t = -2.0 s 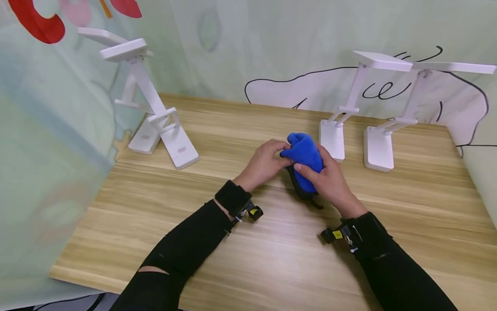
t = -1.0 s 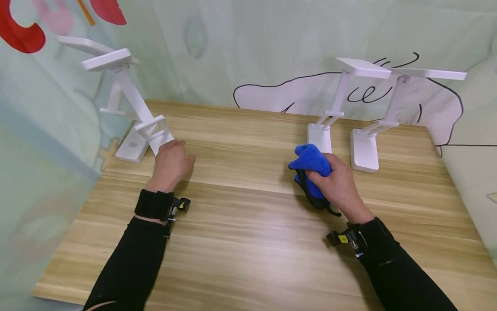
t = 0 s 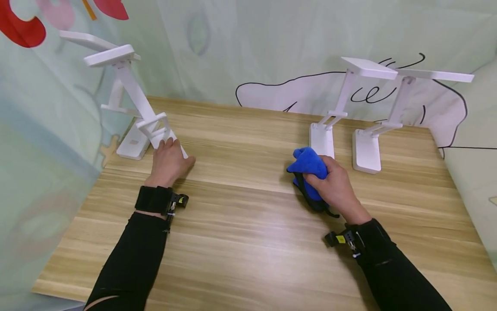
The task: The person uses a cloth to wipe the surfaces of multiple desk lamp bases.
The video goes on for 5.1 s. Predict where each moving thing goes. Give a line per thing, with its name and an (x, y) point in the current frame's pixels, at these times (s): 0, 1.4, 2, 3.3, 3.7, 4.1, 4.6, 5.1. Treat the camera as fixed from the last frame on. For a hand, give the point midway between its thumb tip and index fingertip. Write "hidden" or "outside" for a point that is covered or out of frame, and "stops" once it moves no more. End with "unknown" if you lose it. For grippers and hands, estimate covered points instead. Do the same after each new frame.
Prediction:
blue cleaning cloth: (309, 173) (314, 171) (314, 170) (281, 169) (263, 165) (279, 168) (281, 169) (281, 175)
white folding desk lamp: (144, 108) (229, 124) (271, 135) (281, 141) stops
left hand: (191, 149) (253, 171) (284, 184) (268, 168) stops
right hand: (314, 167) (321, 165) (321, 159) (286, 173) (270, 172) (283, 172) (284, 173) (283, 186)

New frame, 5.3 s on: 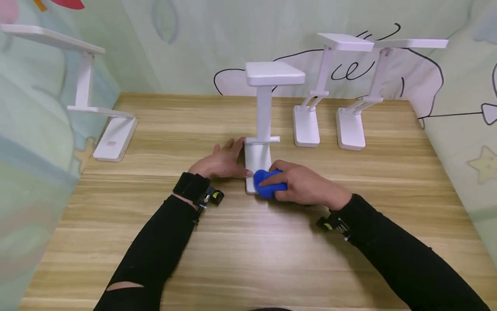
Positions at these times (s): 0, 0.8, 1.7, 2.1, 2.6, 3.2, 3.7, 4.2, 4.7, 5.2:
blue cleaning cloth: (268, 184) hidden (293, 198) (265, 155) (267, 166) (259, 196) (284, 162) (268, 194) (261, 170) (264, 157)

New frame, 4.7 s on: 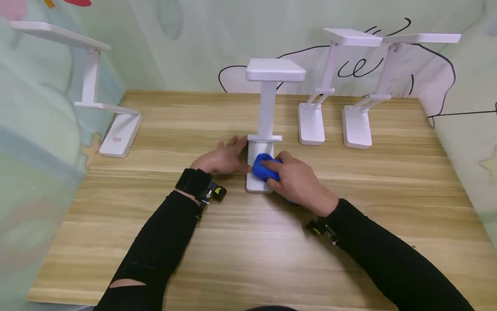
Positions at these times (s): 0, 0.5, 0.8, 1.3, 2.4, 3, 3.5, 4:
blue cleaning cloth: (265, 168) (267, 155) (269, 192) (269, 177) (275, 177) (260, 179) (261, 158) (242, 162)
left hand: (255, 152) (256, 152) (256, 151) (256, 152) (257, 152) (262, 164) (263, 160) (245, 165)
right hand: (270, 172) (273, 160) (274, 191) (273, 179) (278, 169) (275, 168) (279, 168) (281, 168)

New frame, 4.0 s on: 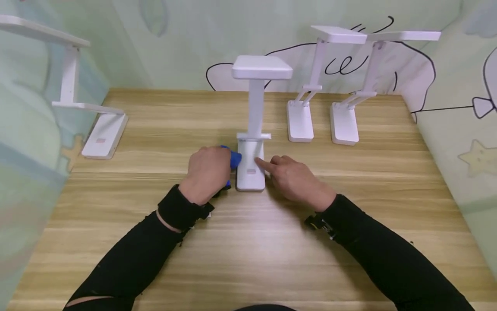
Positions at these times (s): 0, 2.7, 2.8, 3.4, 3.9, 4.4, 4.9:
blue cleaning cloth: (232, 161) hidden hidden (243, 186) (240, 150) (243, 183) (249, 161)
white folding desk lamp: (255, 124) (260, 116) stops

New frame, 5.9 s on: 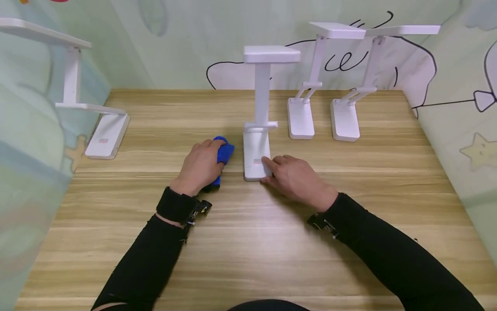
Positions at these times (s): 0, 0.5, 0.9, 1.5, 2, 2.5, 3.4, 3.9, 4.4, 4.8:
blue cleaning cloth: (222, 155) (222, 156) (223, 155) (223, 155) (223, 155) (223, 155) (234, 152) (257, 156) (259, 155) (273, 159)
white folding desk lamp: (261, 113) (262, 104) (264, 90) (264, 81) (264, 77) stops
right hand: (269, 170) (270, 160) (272, 148) (271, 139) (271, 134) (271, 134) (255, 139) (264, 148) (260, 151) (278, 154)

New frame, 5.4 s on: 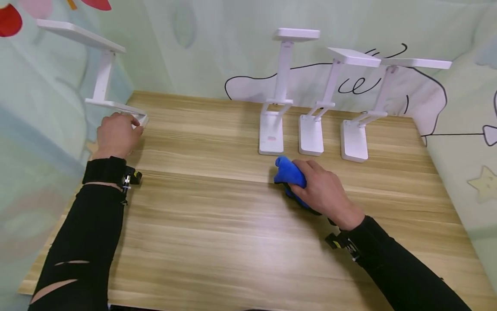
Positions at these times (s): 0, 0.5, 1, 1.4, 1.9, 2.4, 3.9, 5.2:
blue cleaning cloth: (290, 175) (289, 177) (289, 177) (289, 177) (290, 176) (292, 176) (290, 176) (268, 172)
white folding desk lamp: (100, 92) (100, 92) (100, 91) (104, 93) (130, 98) (173, 108) (264, 148) (271, 147)
left hand: (147, 128) (140, 134) (139, 135) (143, 136) (167, 138) (201, 149) (269, 195) (264, 192)
right hand: (297, 174) (297, 175) (297, 175) (297, 175) (298, 175) (299, 173) (296, 172) (275, 175)

